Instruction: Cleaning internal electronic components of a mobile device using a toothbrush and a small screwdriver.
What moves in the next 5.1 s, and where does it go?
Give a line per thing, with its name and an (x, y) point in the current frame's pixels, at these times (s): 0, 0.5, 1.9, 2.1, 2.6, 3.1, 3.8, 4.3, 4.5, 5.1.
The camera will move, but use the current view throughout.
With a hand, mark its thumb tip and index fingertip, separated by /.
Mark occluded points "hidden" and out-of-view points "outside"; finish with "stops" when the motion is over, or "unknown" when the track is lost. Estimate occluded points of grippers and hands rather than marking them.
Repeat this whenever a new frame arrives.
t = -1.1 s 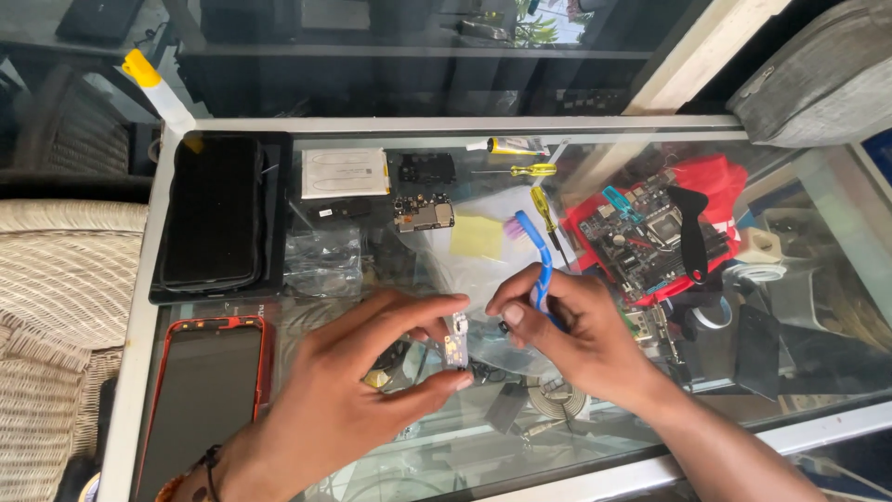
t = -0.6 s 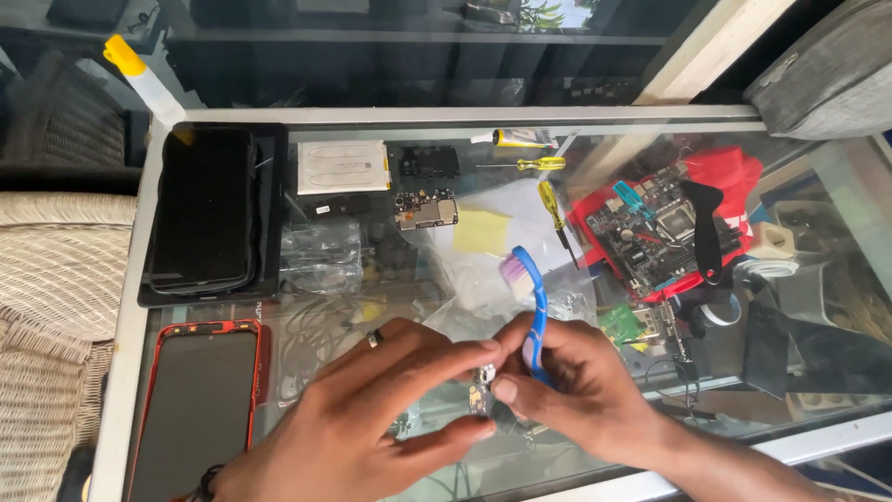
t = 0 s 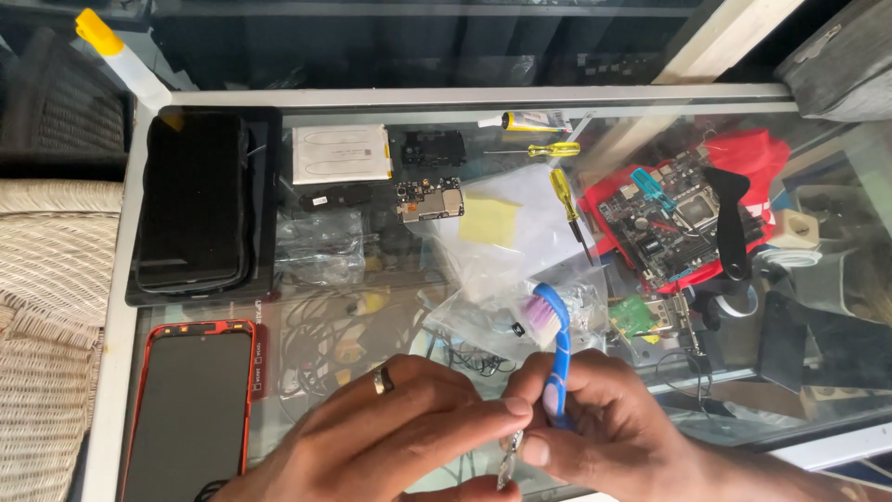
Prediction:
blue toothbrush: (563, 349) (553, 365) (567, 375) (534, 379) (530, 376) (549, 377) (570, 304) (720, 146) (681, 195) (656, 246)
small charging-port circuit board: (510, 456) (521, 472) (529, 488) (517, 481) hidden hidden (496, 458) (480, 385) (470, 372) (485, 383)
left hand: (496, 479)/(516, 398) outside/(527, 427) (500, 458)/(527, 421) (492, 462)/(510, 426) (499, 472)/(525, 435) (509, 473)/(530, 443) (503, 472)/(502, 404) (485, 432)/(478, 344) (473, 408)/(471, 319) (490, 429)/(489, 338)
right hand: (527, 447)/(521, 424) (532, 463)/(530, 454) (542, 399)/(578, 413) (553, 463)/(524, 442) (530, 468)/(532, 458) (535, 469)/(540, 457) (585, 351)/(531, 348) (712, 151)/(718, 132) (678, 190)/(676, 179) (628, 232)/(624, 223)

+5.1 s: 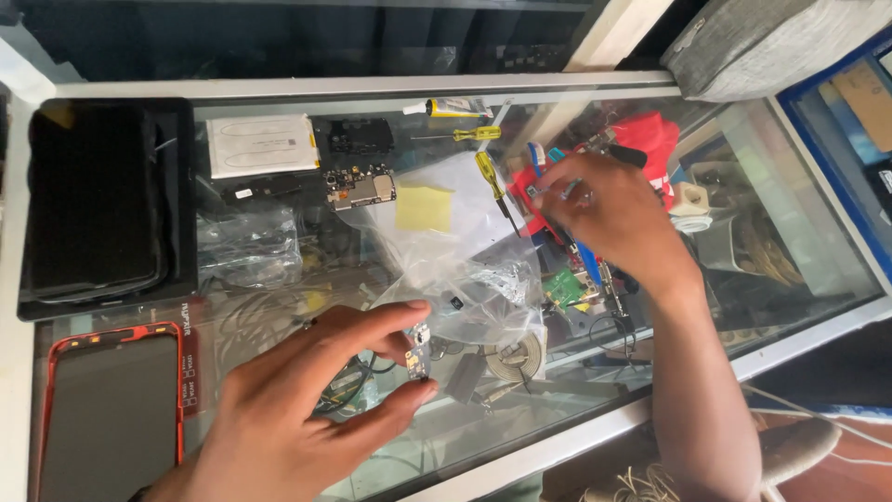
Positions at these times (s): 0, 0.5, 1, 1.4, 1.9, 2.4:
small charging-port circuit board: (417, 350) (420, 355) (419, 351) (419, 349) (424, 340) (411, 333)
tiny black rubber piece: (456, 303) (455, 304) (448, 328) (450, 314) (442, 333) (458, 301)
left hand: (426, 393)/(416, 306) (431, 391)/(420, 316) (428, 392)/(418, 309) (428, 393)/(415, 310) (428, 380)/(420, 302) (414, 360)/(419, 298)
right hand: (544, 208)/(539, 201) (456, 311)/(449, 301) (447, 335)/(442, 325) (459, 323)/(450, 308) (464, 331)/(448, 312) (467, 300)/(448, 294)

